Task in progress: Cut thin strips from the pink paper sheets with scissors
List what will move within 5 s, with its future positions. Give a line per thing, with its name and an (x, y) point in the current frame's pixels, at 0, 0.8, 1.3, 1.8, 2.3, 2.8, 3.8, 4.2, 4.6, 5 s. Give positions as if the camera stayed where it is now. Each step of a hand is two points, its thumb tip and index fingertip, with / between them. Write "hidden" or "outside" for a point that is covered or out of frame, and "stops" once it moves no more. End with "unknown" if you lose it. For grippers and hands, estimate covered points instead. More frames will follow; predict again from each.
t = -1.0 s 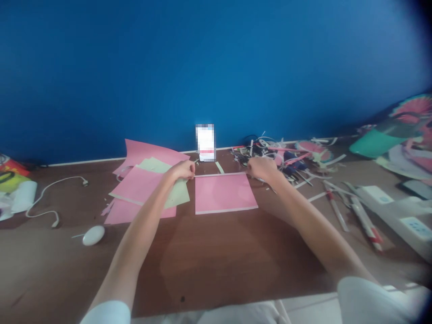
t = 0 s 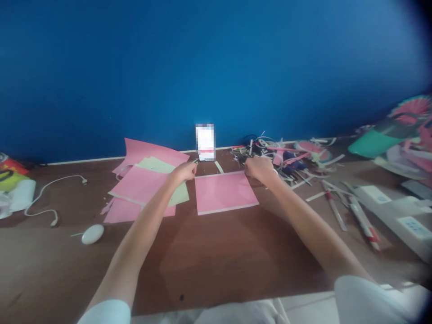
pink paper sheet with white taped edges: (225, 193) (226, 191) (224, 194) (218, 198) (214, 199) (202, 182) (205, 186) (210, 189) (217, 187) (219, 189)
thin white tape roll: hidden hidden hidden (246, 165) (241, 168) (241, 165) (239, 176) (248, 177) stops
left hand: (192, 179)/(194, 176) (220, 169)/(221, 164) (231, 169)/(231, 173) (233, 170)/(234, 173) (232, 167)/(229, 173) (214, 150)/(211, 157) (212, 146)/(212, 152) (221, 156)/(218, 162) (221, 159)/(219, 164) (220, 164)/(217, 169)
right hand: (249, 167)/(249, 166) (246, 165)/(248, 167) (243, 164)/(246, 167) (244, 168)/(243, 173) (239, 167)/(242, 175) (250, 165)/(248, 170) (235, 170)/(227, 166) (230, 161)/(228, 164) (232, 158)/(234, 162) (232, 158)/(235, 163)

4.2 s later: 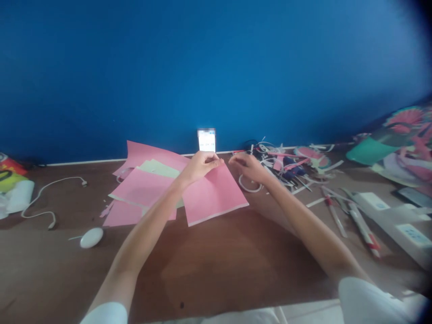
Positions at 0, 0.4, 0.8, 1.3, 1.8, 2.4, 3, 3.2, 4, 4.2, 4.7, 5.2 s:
pink paper sheet with white taped edges: (213, 193) (220, 191) (222, 193) (225, 195) (236, 194) (244, 187) (243, 182) (233, 189) (226, 189) (221, 205) (212, 213) (199, 215)
left hand: (226, 161)/(221, 166) (225, 164)/(222, 168) (224, 168)/(221, 173) (224, 172)/(221, 177) (224, 174)/(220, 178) (224, 168)/(223, 171) (221, 162)/(225, 158) (219, 158)/(226, 148) (228, 161)/(228, 164) (229, 166)/(228, 171) (226, 170)/(219, 176) (227, 177)/(222, 182)
right hand: (233, 165)/(231, 168) (236, 162)/(237, 167) (236, 162)/(238, 167) (235, 169)/(232, 173) (233, 171)/(231, 174) (235, 168)/(232, 171) (239, 161)/(237, 167) (236, 160)/(233, 168) (240, 158)/(233, 159) (235, 167)/(233, 170) (235, 174)/(233, 177) (249, 165)/(247, 170)

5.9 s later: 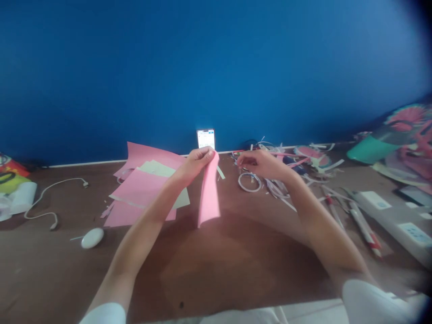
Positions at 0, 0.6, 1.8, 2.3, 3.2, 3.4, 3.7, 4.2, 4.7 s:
pink paper sheet with white taped edges: (209, 191) (180, 183) (183, 183) (210, 206) (223, 206) (224, 209) (221, 206) (225, 209) (225, 211)
left hand: (216, 151)/(216, 161) (188, 137)/(205, 137) (179, 138)/(203, 137) (188, 137)/(194, 142) (209, 187)/(206, 188) (205, 190)/(202, 190) (195, 186)/(195, 185) (182, 192)/(183, 179) (182, 191)/(183, 182)
right hand: (245, 166)/(238, 165) (242, 161)/(234, 151) (225, 174)/(219, 163) (234, 197)/(235, 196) (238, 187)/(244, 190) (239, 188)/(245, 189) (240, 189)/(247, 190) (242, 191)/(247, 190) (240, 190)/(241, 190)

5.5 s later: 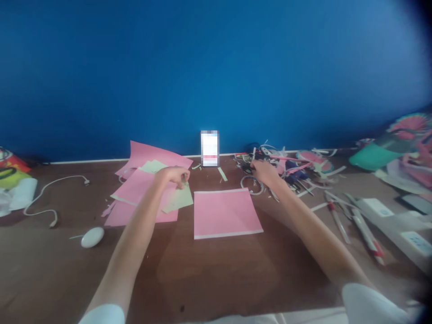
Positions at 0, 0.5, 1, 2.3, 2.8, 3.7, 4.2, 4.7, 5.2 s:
pale green paper sheet: (175, 192) (176, 192) (185, 183) (166, 168) (167, 169) (172, 172) (183, 178) (197, 176) (211, 187)
black-handled scissors: (250, 167) (249, 167) (245, 163) (241, 162) (250, 153) (239, 162) (224, 168) (227, 169) (230, 166)
left hand: (182, 188)/(184, 182) (184, 188)/(186, 183) (191, 167)/(189, 166) (181, 137)/(188, 146) (183, 140)/(186, 147) (188, 143)/(185, 148) (189, 143)/(193, 152) (186, 138)/(209, 144) (194, 187)/(210, 170)
right hand: (255, 170)/(251, 168) (253, 169)/(249, 165) (250, 168)/(246, 164) (242, 167)/(244, 162) (246, 161)/(249, 148) (233, 168)/(233, 158) (221, 181)/(222, 168) (220, 177)/(223, 170) (225, 174)/(227, 169)

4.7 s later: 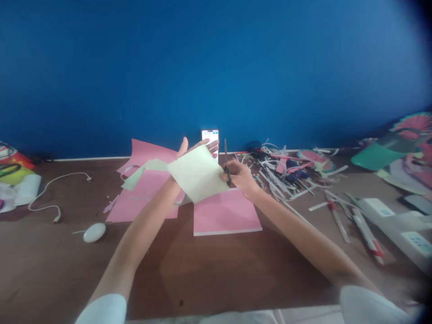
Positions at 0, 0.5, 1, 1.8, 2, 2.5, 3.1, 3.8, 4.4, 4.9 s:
pale green paper sheet: (197, 174) (211, 185) (209, 180) (199, 171) (194, 167) (191, 164) (195, 167) stops
left hand: (187, 136)/(210, 143) (195, 185)/(211, 168) (197, 175)/(197, 174) (190, 163)/(188, 163) (182, 156)/(178, 157) (186, 157)/(181, 158) (189, 156)/(189, 159) (189, 157)/(187, 159) (188, 159)/(185, 160) (191, 159)/(190, 160)
right hand: (220, 175)/(224, 169) (225, 172)/(227, 167) (226, 176)/(226, 170) (233, 177)/(229, 171) stops

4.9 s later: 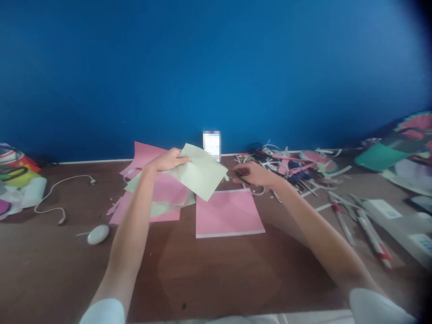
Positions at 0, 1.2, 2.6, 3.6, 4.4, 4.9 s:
pale green paper sheet: (199, 171) (201, 174) (203, 176) (204, 175) (207, 179) (213, 184)
left hand: (193, 161)/(192, 162) (196, 162)/(197, 163) (197, 165)/(199, 165) (198, 163)/(200, 162) (203, 166)/(205, 165) (209, 169)/(211, 169)

